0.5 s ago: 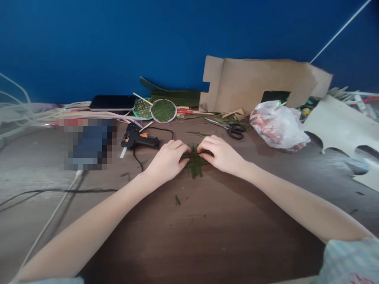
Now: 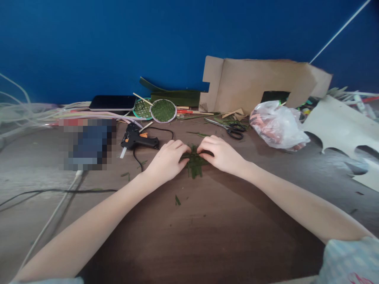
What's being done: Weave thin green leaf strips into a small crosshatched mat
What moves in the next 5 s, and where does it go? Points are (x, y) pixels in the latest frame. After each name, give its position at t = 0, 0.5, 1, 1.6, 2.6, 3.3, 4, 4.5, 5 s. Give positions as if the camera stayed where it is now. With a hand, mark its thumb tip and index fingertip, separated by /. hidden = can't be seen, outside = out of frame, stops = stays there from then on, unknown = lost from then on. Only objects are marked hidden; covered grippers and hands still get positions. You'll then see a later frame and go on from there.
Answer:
thin green leaf strip: (196, 133) (196, 133) (196, 133) (201, 134) (207, 124) (201, 134) (197, 138) (196, 137) (195, 134)
left hand: (187, 159)/(188, 154) (189, 159)/(196, 153) (191, 162)/(195, 154) (191, 162)/(195, 157) (191, 163)/(196, 155) (188, 166)/(196, 154) stops
right hand: (200, 154)/(199, 156) (202, 154)/(201, 157) (205, 145)/(202, 149) (209, 136)/(209, 135) (215, 128)/(214, 128) (203, 137)/(199, 134) (199, 138)/(189, 142) (200, 139)/(194, 143) (200, 137)/(192, 141)

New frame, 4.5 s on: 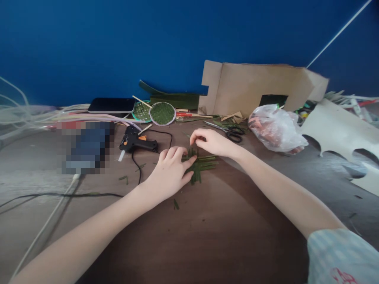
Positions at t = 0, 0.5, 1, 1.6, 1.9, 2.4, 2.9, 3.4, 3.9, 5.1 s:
thin green leaf strip: (195, 140) (194, 137) (196, 142) (194, 141) (195, 143) (195, 144) (194, 143) (194, 140) (194, 150) (192, 155)
right hand: (199, 142)/(193, 146) (199, 141)/(191, 144) (198, 144)/(192, 148) (199, 143)/(193, 147) (199, 144)/(189, 147) (199, 147)/(191, 149) (198, 146)/(192, 150) (199, 143)/(193, 138) (202, 147)/(197, 148) (197, 154)/(200, 154)

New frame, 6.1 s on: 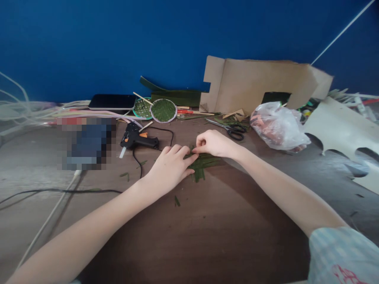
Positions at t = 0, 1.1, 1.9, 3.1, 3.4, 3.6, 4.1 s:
right hand: (194, 152)/(200, 152) (196, 152)/(201, 149) (200, 153)/(201, 150) (197, 142)/(196, 145) (197, 144)/(197, 146) (199, 147)/(198, 149) (201, 150)/(198, 148)

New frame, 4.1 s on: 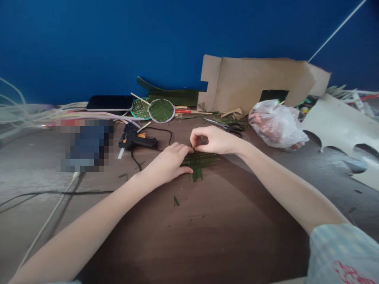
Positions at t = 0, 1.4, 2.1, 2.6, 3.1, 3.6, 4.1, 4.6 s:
left hand: (191, 171)/(190, 155) (191, 171)/(191, 155) (191, 170)/(192, 154) (191, 171)/(189, 157) (191, 171)/(190, 158) (192, 171)/(191, 163) (194, 171)/(200, 157) (194, 168)/(200, 157)

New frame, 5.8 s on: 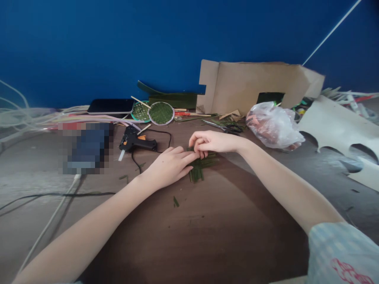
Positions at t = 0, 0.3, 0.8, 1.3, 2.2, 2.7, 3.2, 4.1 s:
left hand: (191, 167)/(196, 159) (190, 167)/(193, 159) (190, 166)/(192, 158) (189, 167)/(192, 158) (189, 167)/(198, 148) (189, 167)/(198, 146) (190, 167)/(198, 147) (189, 165)/(190, 154)
right hand: (200, 150)/(191, 148) (199, 149)/(194, 147) (205, 144)/(200, 145) (199, 152)/(201, 149) (200, 151)/(197, 148) (200, 150)/(200, 148) (202, 154)/(203, 151) (198, 156)/(199, 153)

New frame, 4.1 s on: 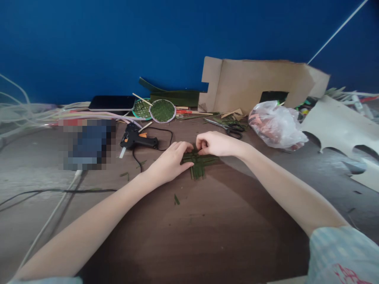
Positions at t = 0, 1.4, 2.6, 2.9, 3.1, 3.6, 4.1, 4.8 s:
left hand: (190, 163)/(191, 153) (185, 158)/(183, 152) (185, 158)/(188, 148) (185, 158)/(188, 149) stops
right hand: (200, 155)/(201, 151) (198, 153)/(194, 152) (199, 152)/(196, 149) (199, 153)/(196, 149) (199, 153)/(196, 149) (199, 152)/(198, 151) (199, 153)/(201, 156) (198, 152)/(193, 147)

